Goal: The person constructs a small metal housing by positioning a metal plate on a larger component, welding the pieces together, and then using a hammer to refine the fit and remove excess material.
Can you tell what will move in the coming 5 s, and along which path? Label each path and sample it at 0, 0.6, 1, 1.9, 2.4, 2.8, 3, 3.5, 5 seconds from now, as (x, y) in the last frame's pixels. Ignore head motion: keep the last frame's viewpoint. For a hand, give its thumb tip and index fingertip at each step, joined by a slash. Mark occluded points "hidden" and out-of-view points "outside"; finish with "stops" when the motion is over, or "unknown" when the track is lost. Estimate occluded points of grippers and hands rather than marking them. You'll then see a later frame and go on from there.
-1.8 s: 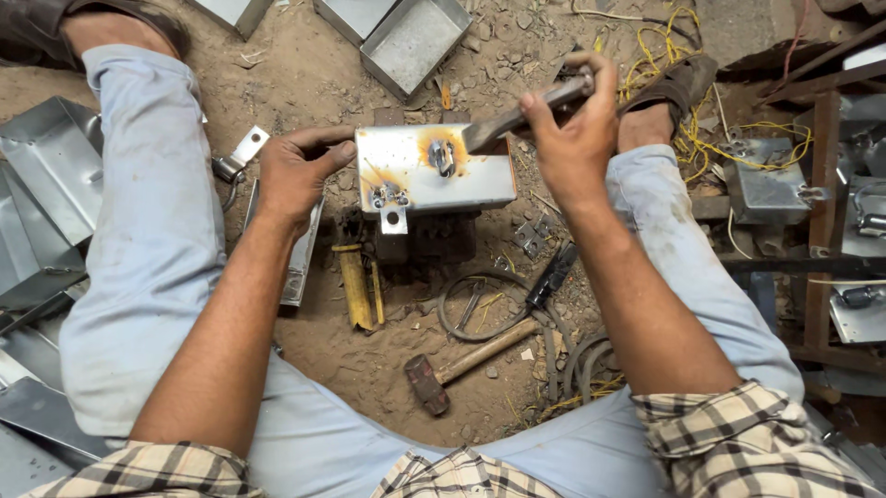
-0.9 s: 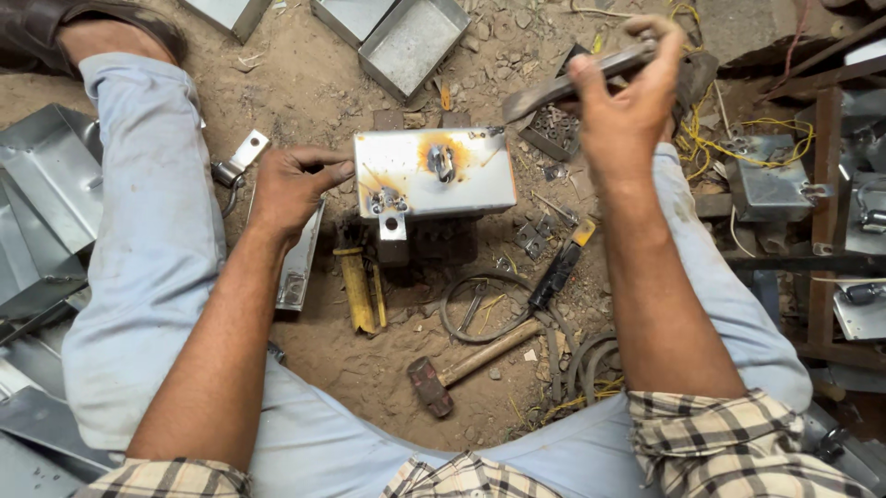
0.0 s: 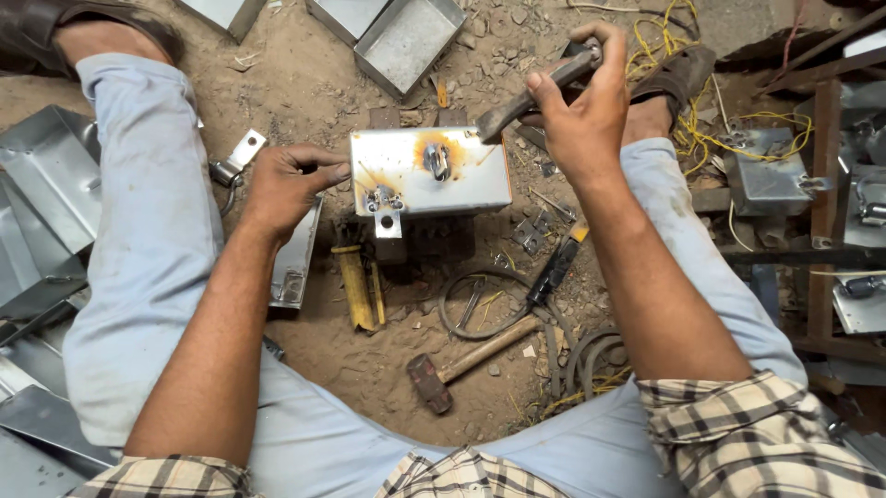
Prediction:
flat steel chisel: (540, 94) (549, 92) (549, 101) (536, 102) (536, 97) (532, 98) (540, 101) (571, 90) (603, 78)
left hand: (345, 176)/(346, 165) (343, 173)/(344, 161) (341, 165)/(341, 154) (343, 168)/(343, 158) (342, 171)/(343, 163) (342, 172)/(343, 164) (338, 173)/(339, 164) (342, 175)/(343, 167) (214, 56)/(235, 7)
right hand: (537, 78)/(579, 37) (545, 66)/(593, 33) (552, 60)/(601, 41) (540, 82)/(586, 45) (527, 78)/(568, 48) (531, 79)/(570, 44) (539, 85)/(583, 45) (554, 77)/(600, 39) (601, 50)/(657, 21)

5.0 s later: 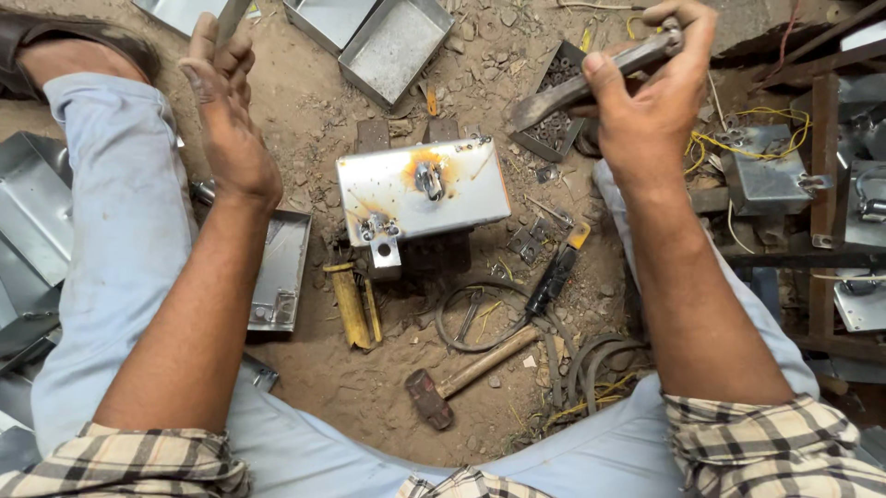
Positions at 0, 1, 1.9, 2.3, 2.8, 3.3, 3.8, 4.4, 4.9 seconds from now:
flat steel chisel: (595, 80) (570, 81) (553, 97) (568, 90) (529, 105) (524, 112) (523, 109) (519, 337) (495, 388)
left hand: (187, 72)/(208, 17) (246, 83)/(268, 29) (252, 78)/(280, 33) (246, 76)/(277, 28) (276, 82)/(298, 32) (274, 83)/(296, 33) (272, 76)/(295, 30) (267, 126)/(276, 115) (308, 258)/(309, 256)
right hand: (593, 52)/(651, 21) (560, 65)/(612, 40) (540, 77)/(590, 50) (549, 71)/(600, 51) (523, 92)/(565, 57) (520, 89)/(568, 57) (533, 81)/(582, 58) (518, 341)/(514, 304) (489, 400)/(479, 387)

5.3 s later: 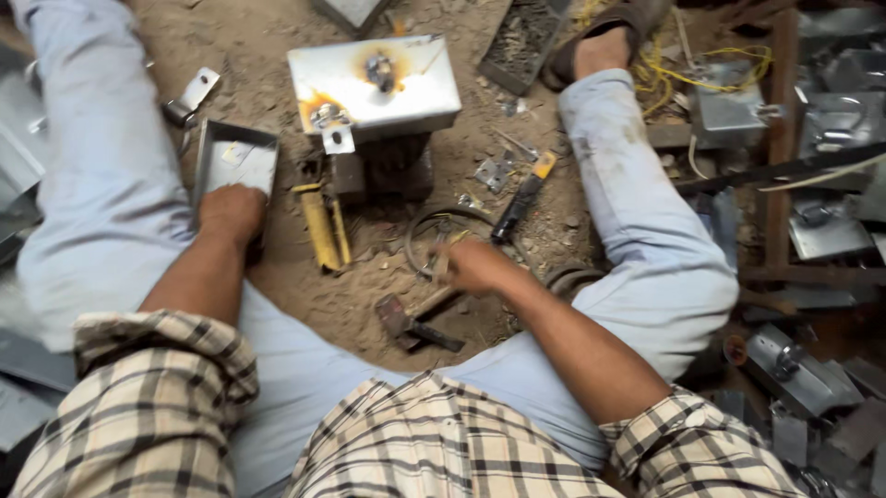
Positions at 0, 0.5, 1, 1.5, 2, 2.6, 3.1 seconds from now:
black and yellow welding electrode holder: (523, 198) (530, 203) (553, 174) (557, 162) (566, 107) (558, 91) (540, 86)
small metal hinge plate with hole: hidden (261, 192) (268, 188) (341, 167) (415, 27) (420, 49) (415, 51)
left hand: (250, 211)/(253, 212) (258, 191)/(252, 176) (245, 196)/(249, 188) (316, 160)/(323, 149) (408, 11)/outside (408, 33)/(410, 18) (406, 35)/(408, 20)
right hand: (442, 282)/(431, 250) (518, 189)/(523, 212) (555, 160)/(550, 165) (570, 143)/(555, 146) (565, 137)/(589, 118) (560, 133)/(583, 97) (520, 151)/(572, 97)

